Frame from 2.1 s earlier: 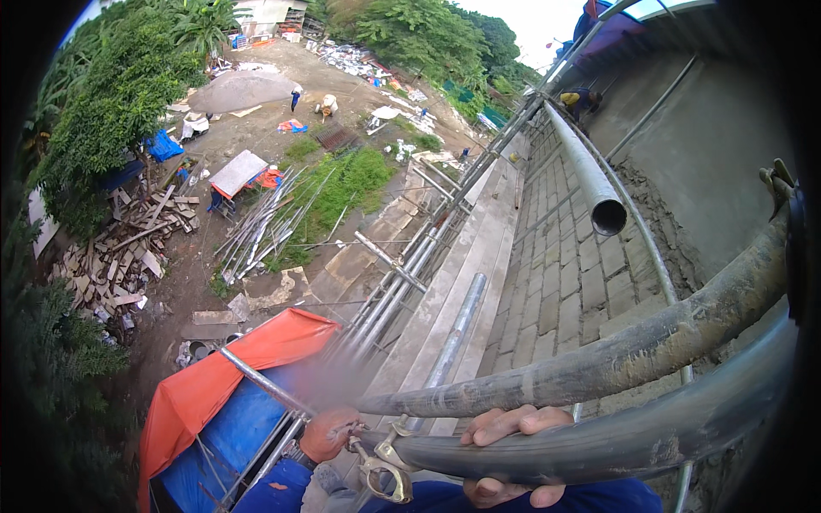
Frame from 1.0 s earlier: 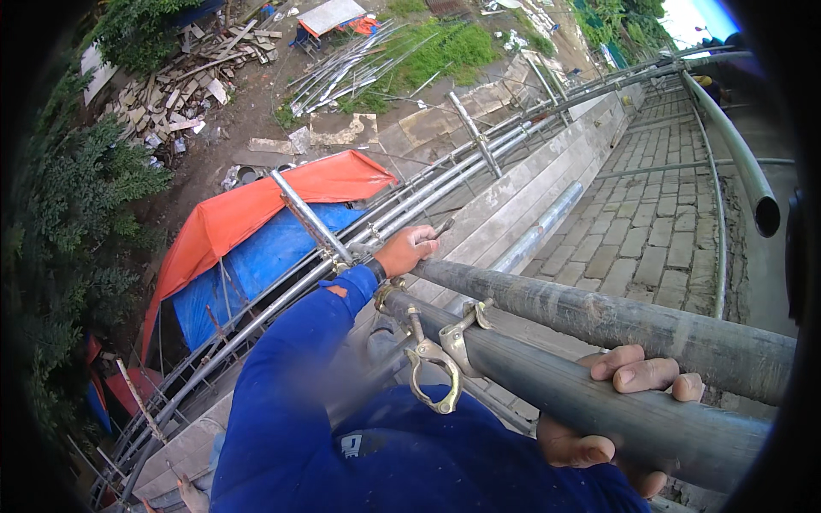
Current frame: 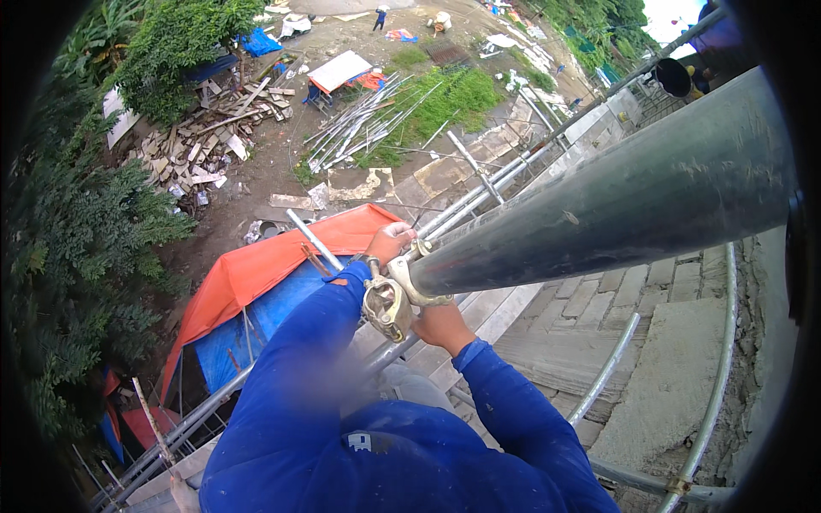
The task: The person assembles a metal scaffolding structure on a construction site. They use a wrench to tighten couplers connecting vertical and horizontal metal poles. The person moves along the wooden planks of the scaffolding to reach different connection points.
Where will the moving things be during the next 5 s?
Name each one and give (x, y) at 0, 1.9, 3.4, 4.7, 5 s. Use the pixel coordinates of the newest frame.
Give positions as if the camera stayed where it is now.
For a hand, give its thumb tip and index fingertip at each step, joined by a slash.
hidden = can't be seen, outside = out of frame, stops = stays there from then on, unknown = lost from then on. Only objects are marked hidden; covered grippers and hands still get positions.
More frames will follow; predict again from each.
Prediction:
metal wrench: hidden (367, 291) (379, 327) (370, 315) (364, 304)
brass scaffold coupler: hidden (365, 295) (350, 287) (356, 271) (352, 271)
long galvanized scaffold pipe: (395, 349) (409, 360) (411, 353) (400, 352) (407, 349)
left hand: (413, 233)/(416, 235) (366, 300)/(364, 296) (363, 283)/(369, 290) (370, 277)/(375, 275) (376, 278)/(373, 276)
right hand: (404, 314)/(404, 291) (405, 306)/(404, 292) (388, 308)/(393, 305) (390, 305)/(387, 280) (394, 303)/(393, 278)

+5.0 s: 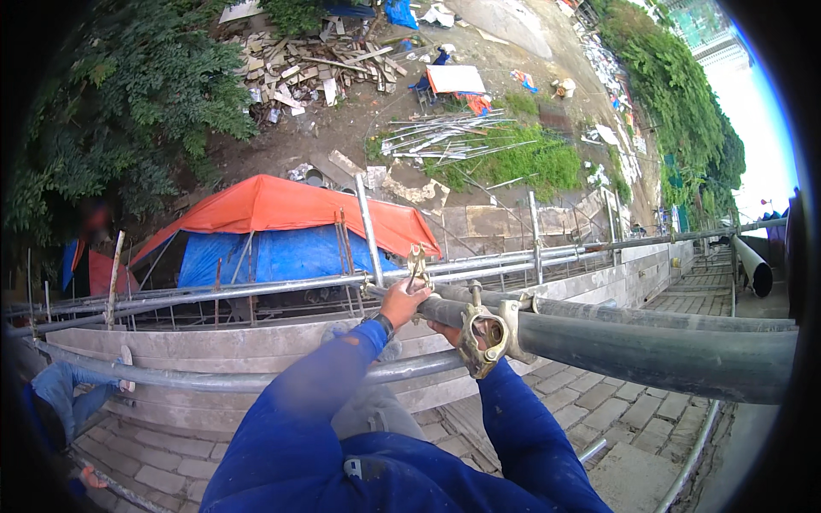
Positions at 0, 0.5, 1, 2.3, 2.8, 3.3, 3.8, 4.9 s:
metal wrench: (400, 307) (401, 284) (406, 286) (381, 318) (382, 312) (382, 311) (380, 311) hidden
brass scaffold coupler: (418, 274) (408, 270) (413, 270) (403, 296) (412, 294) stops
long galvanized scaffold pipe: (410, 368) (411, 363) (416, 363) (467, 361) stops
left hand: (428, 292)/(424, 287) (419, 293)/(415, 284) (418, 288)/(421, 284) (406, 287)/(405, 287) (406, 287)/(407, 287) (406, 289)/(408, 291) (409, 289)/(408, 290) (344, 345)/(345, 338)
right hand: (429, 323)/(439, 300) (422, 324)/(431, 296) (426, 322)/(432, 302) (392, 320)/(402, 311) (416, 312)/(404, 309) (412, 312)/(412, 312) (414, 311)/(399, 307) (354, 359)/(353, 351)

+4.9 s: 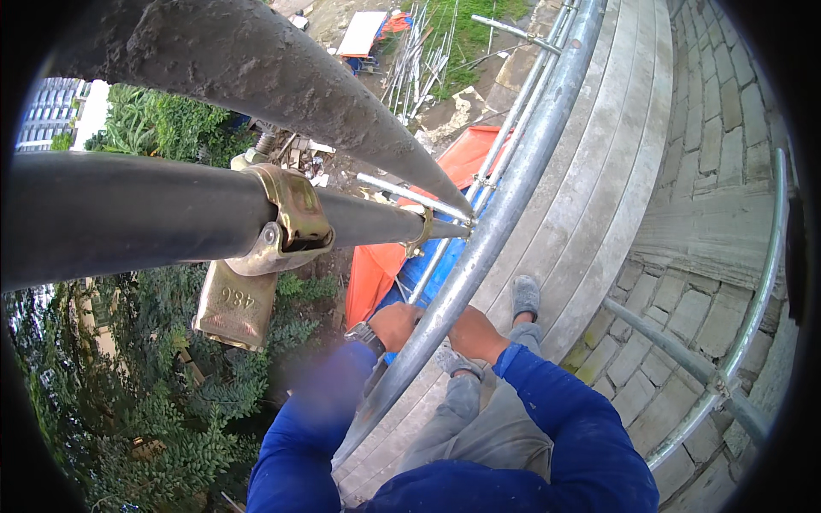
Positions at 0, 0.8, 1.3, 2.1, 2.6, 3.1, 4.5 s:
metal wrench: hidden (439, 278) (437, 254) (409, 269) (429, 260) (427, 255) (429, 265)
left hand: (421, 328)/(421, 320) (383, 261)/(377, 243) (404, 250)/(397, 233) (404, 245)/(398, 231) (404, 243)/(400, 234) (403, 247)/(397, 239) (396, 269)/(383, 249)
right hand: (446, 329)/(440, 323) (442, 294)/(437, 286) (441, 262)/(443, 259) (419, 271)/(410, 303) (435, 263)/(433, 284) (428, 257)/(435, 251) (429, 273)/(423, 290)

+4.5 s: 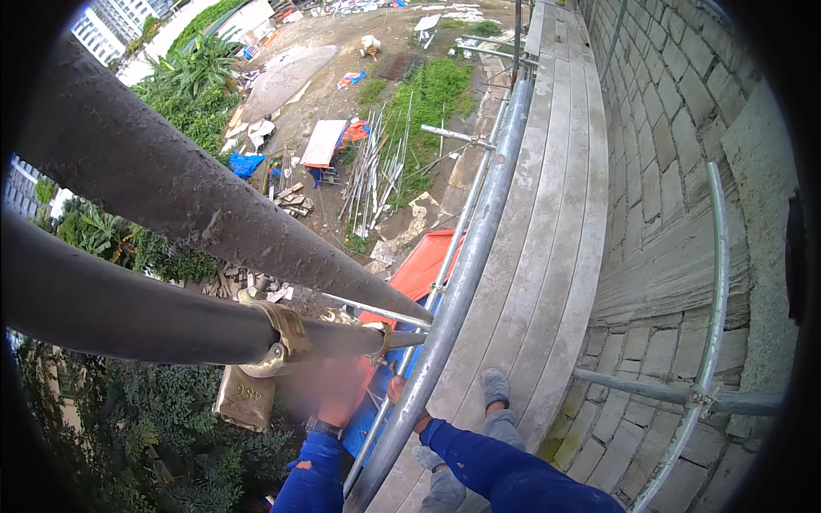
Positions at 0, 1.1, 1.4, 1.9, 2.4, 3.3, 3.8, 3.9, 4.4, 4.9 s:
metal wrench: (395, 371) (452, 421) (434, 422) (366, 449) (344, 466) (350, 485) (349, 496) (350, 498) (344, 507) (343, 509)
brass scaffold coupler: (380, 341) (278, 336) stops
long galvanized scaffold pipe: (449, 314) (405, 431) (350, 505) outside outside outside outside outside outside outside
left hand: (365, 376)/(353, 359) outside/(349, 498) outside/(348, 498) (359, 505)/(350, 492) outside outside outside outside outside outside
right hand: (395, 378)/(392, 393) (460, 430)/(472, 437) (427, 439)/(452, 429) (372, 459)/(385, 444) (347, 472)/(355, 461) (364, 496)/(352, 477) (363, 502)/(348, 482) (364, 506)/(349, 484) outside/(351, 492) outside/(340, 505)

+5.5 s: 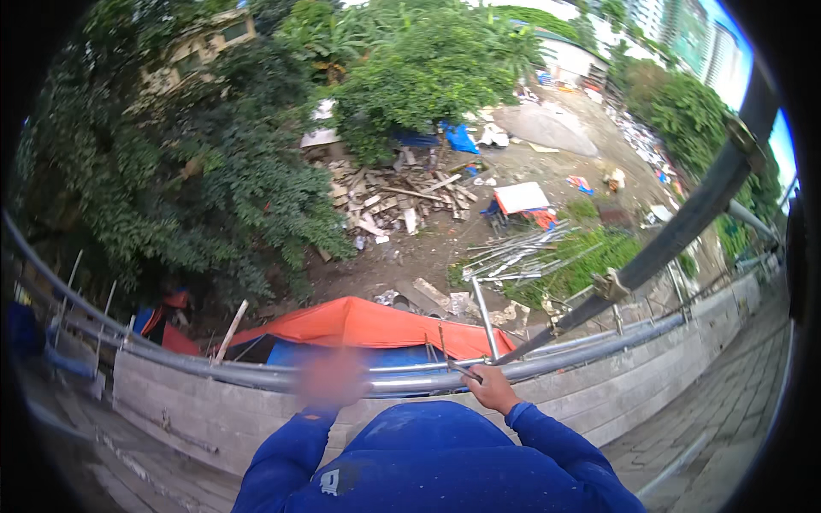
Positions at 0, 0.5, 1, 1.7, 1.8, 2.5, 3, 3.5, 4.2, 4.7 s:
metal wrench: (463, 372) (422, 374) (413, 377) (209, 412) (200, 413) (151, 414) (146, 414) (128, 377) (119, 357) (118, 358)
long galvanized scaffold pipe: (398, 383) (282, 386) (241, 377) (174, 374) (166, 376) (122, 358) (121, 352) (142, 353) stops
left hand: (369, 388)/(364, 372) (254, 491)/(243, 489) outside (243, 510)/(230, 507) (241, 505)/(230, 500) (135, 447)/(144, 447) (143, 412)/(148, 413) (131, 369)/(134, 368) (123, 355)/(123, 354) (122, 357)/(123, 358)
right hand: (465, 379)/(470, 380) (425, 386)/(423, 369) (417, 391)/(418, 373) (215, 404)/(221, 405) (205, 417)/(212, 419) (151, 420)/(152, 418) (166, 374)/(167, 367) (180, 372)/(185, 360) stops

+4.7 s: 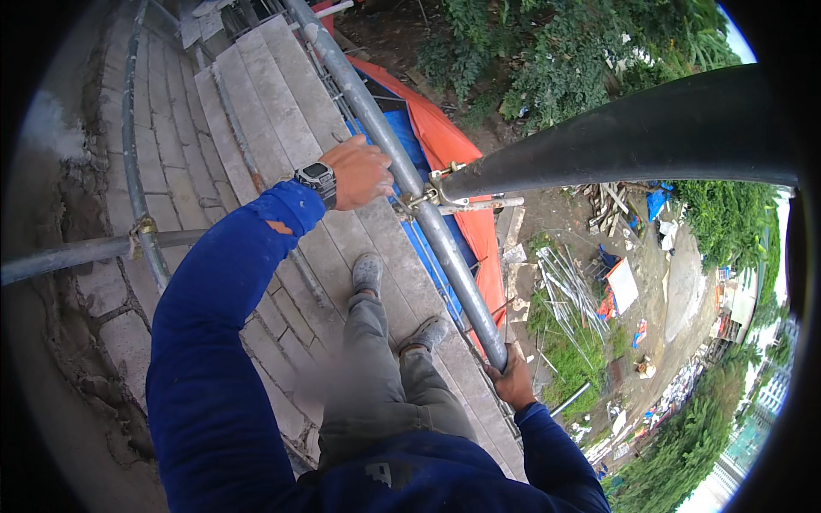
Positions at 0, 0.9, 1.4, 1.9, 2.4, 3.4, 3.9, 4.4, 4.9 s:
metal wrench: (366, 169) (354, 167) (369, 169) (373, 177) (396, 210) (402, 210) (409, 216) (412, 232) (413, 238)
long galvanized scaffold pipe: (434, 224) (433, 229) (436, 228) (438, 230) (437, 229) (442, 232) (456, 236) (433, 225) (430, 220)
left hand: (387, 192)/(379, 184) (377, 193)/(376, 188) (387, 196)/(377, 177) (389, 199)/(374, 179) (405, 218)/(388, 216) (409, 215)/(397, 209) (410, 215)/(418, 210) (420, 239)/(427, 247) (425, 267)/(423, 241)
right hand: (486, 368)/(504, 346) (487, 369)/(504, 349) (488, 373)/(509, 350) (489, 374)/(511, 353) (488, 375)/(508, 352) (488, 376)/(510, 354) (494, 381)/(516, 357) (485, 365)/(504, 342) (478, 359)/(496, 340)

